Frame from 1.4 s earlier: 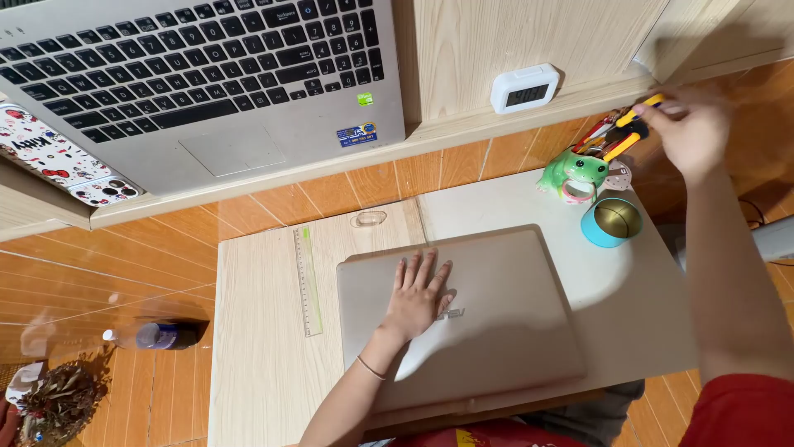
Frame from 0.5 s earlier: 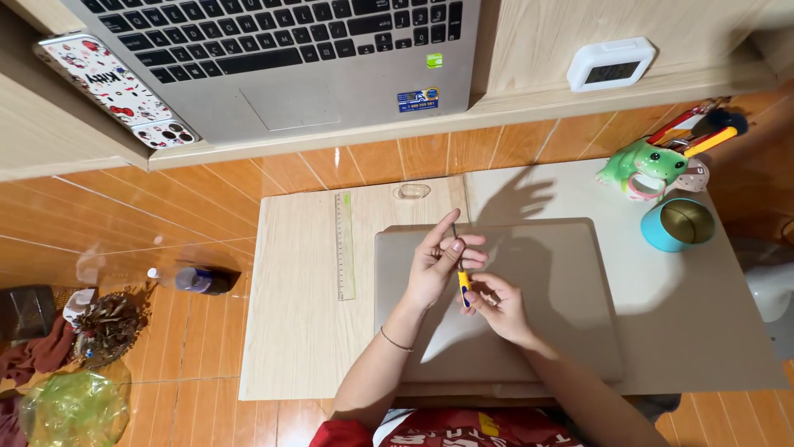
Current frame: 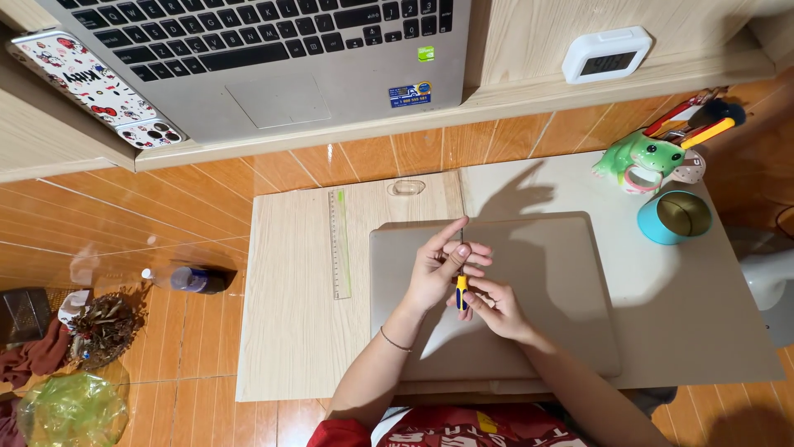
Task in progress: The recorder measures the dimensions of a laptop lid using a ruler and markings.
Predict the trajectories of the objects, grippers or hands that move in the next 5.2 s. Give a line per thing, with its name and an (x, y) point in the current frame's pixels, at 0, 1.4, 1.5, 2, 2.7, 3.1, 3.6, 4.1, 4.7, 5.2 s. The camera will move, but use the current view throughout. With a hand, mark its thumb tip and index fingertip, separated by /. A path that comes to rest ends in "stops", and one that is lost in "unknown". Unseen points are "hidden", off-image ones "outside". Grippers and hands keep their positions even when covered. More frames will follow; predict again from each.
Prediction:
teal round tin: (674, 217) (659, 215) (634, 211) (481, 227) (467, 242) (492, 230) (487, 245) (505, 238) stops
yellow and black screwdriver: (462, 276) (462, 248) (462, 248) (448, 235) (436, 251) (429, 261) (450, 225) (496, 262) (509, 256) (510, 252)
left hand: (462, 249)/(465, 218) (463, 238)/(478, 242) (463, 238)/(478, 241) (459, 235)/(463, 219) (425, 273)/(422, 241) (438, 280)/(434, 253) (452, 250)/(447, 219) (483, 295)/(493, 260) (497, 296)/(502, 257) (500, 293)/(503, 253)
right hand: (467, 297)/(456, 285) (629, 221)/(693, 196) (604, 219)/(667, 186) (478, 255)/(492, 202) (463, 274)/(478, 213) (524, 220)/(491, 215) (513, 224)/(478, 226) (534, 217)/(498, 205) (538, 220)/(503, 209) (536, 220)/(502, 211)

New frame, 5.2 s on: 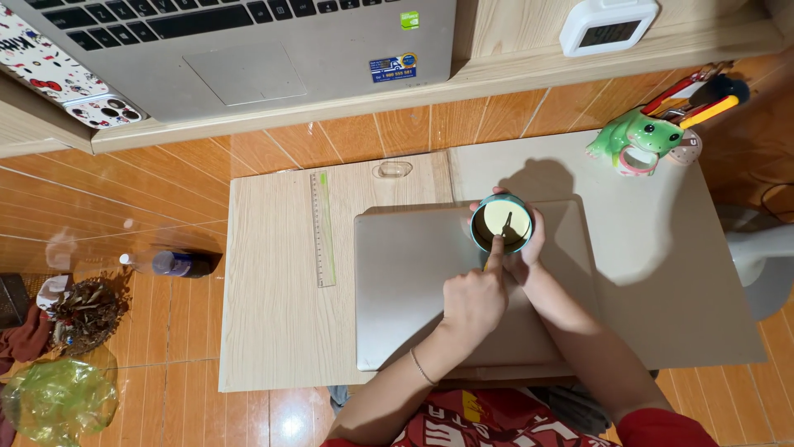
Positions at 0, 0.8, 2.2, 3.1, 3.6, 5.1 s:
yellow and black screwdriver: (502, 235) (502, 232) (499, 234) (481, 266) (496, 238) (496, 235)
left hand: (492, 277)/(495, 236) (491, 279)/(493, 236) (488, 278)/(489, 239) (478, 281)/(480, 271) (480, 279)/(487, 245) (483, 278)/(488, 242)

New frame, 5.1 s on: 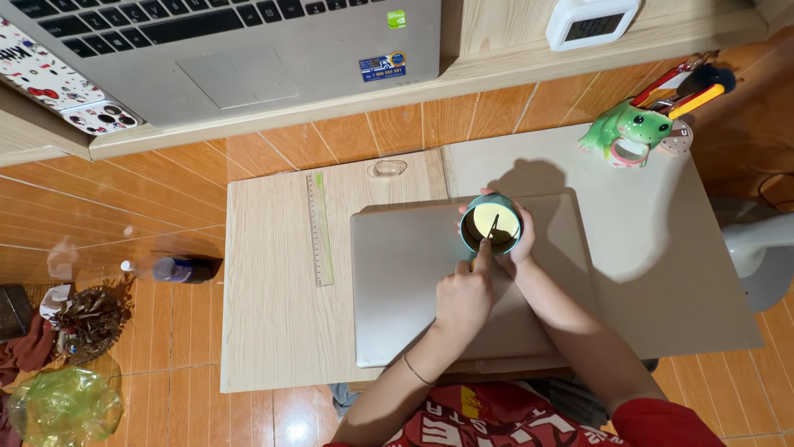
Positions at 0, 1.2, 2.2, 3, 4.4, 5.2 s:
teal round tin: (491, 223) (491, 223) (480, 230) (476, 221) (498, 158) (498, 158)
yellow and black screwdriver: (490, 233) (488, 236) (338, 217) stops
yellow-handled screwdriver: (692, 103) (692, 103) (692, 103) (692, 103) (697, 92) (429, 231)
left hand: (479, 277)/(483, 241) (474, 277)/(477, 242) (338, 223)/(334, 224) (454, 221)/(452, 212) (419, 236)/(421, 230) (441, 240)/(456, 242)
right hand: (516, 203)/(481, 191) (516, 202)/(481, 193) (506, 206)/(472, 198) (485, 224)/(497, 202) (706, 84)/(721, 83) (479, 252)/(478, 251)

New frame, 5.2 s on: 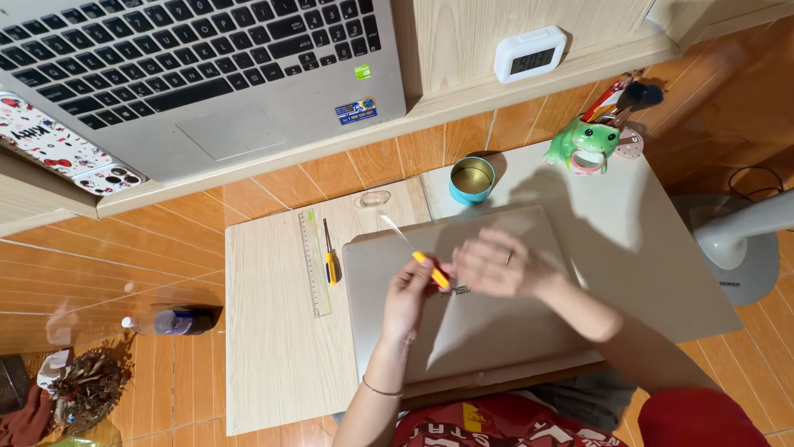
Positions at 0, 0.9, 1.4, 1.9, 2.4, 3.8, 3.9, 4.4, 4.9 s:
teal round tin: (471, 181) (449, 218) (450, 244) (458, 237) stops
yellow-handled screwdriver: (416, 255) (400, 236) (422, 229) (446, 264) (456, 258) (458, 253) stops
left hand: (428, 261)/(443, 262) (414, 245)/(417, 242) (435, 239)/(427, 235) (447, 292)/(438, 270) (456, 292)/(453, 263) (457, 288)/(456, 259) stops
right hand: (465, 269)/(463, 268) (439, 248)/(460, 193) (474, 220)/(440, 222) (486, 223)/(448, 205) (481, 213)/(447, 209) stops

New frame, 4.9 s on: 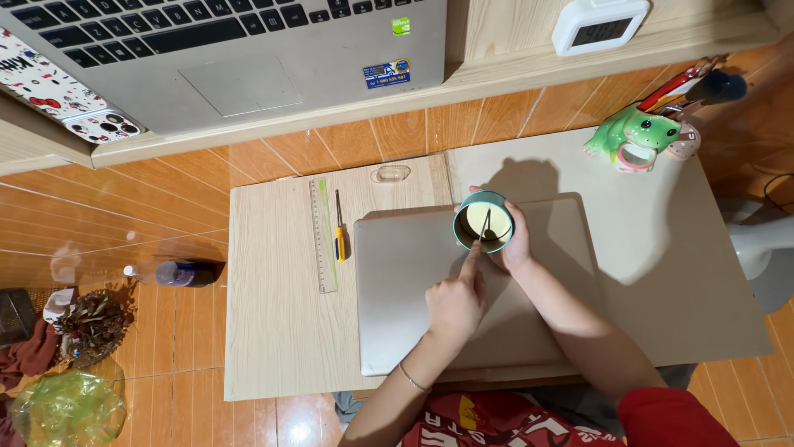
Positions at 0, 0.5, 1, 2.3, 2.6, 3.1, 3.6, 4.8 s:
yellow-handled screwdriver: (480, 236) (483, 236) (483, 236) (480, 241) (482, 241) (483, 239) (483, 234) (321, 233)
left hand: (476, 272)/(475, 242) (479, 277)/(477, 243) (478, 275)/(478, 242) (480, 271)/(479, 247) (480, 268)/(479, 243) (482, 272)/(480, 244) (483, 271)/(481, 242) (320, 237)/(318, 237)

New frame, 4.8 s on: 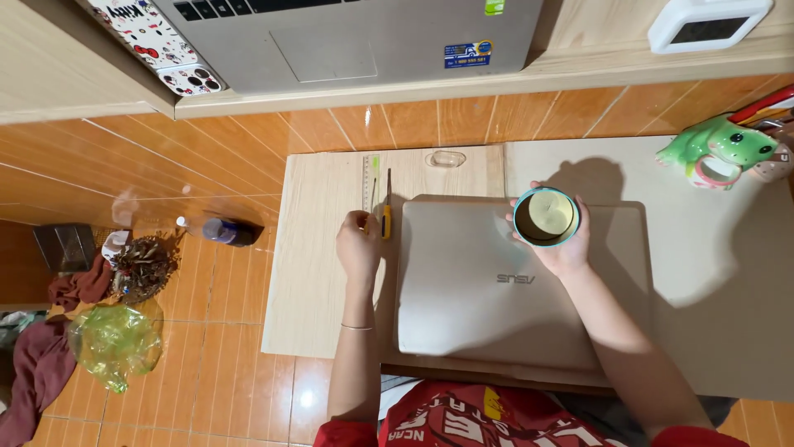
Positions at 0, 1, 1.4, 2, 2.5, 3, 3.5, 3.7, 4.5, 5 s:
teal round tin: (546, 216) (540, 221) (544, 214) (540, 157) stops
yellow-handled screwdriver: (370, 211) (389, 193) stops
metal tweezers: hidden hidden hidden hidden hidden hidden hidden (793, 93) (524, 233) (450, 233)
left hand: (370, 215)/(367, 214) (402, 203)/(399, 200) (521, 211)/(520, 205) (525, 151)/(513, 149) (528, 183)/(519, 168) (506, 205)/(503, 189) (516, 223)/(520, 210) (517, 226)/(520, 216) (526, 288)/(527, 231) (455, 237)/(462, 232)
right hand: (579, 194)/(534, 186) (574, 199)/(528, 190) (578, 193)/(544, 187) (730, 176)/(736, 169) (720, 121)/outside outside (781, 119)/(789, 115) outside (549, 199)/(552, 191) (524, 181)/(558, 139)

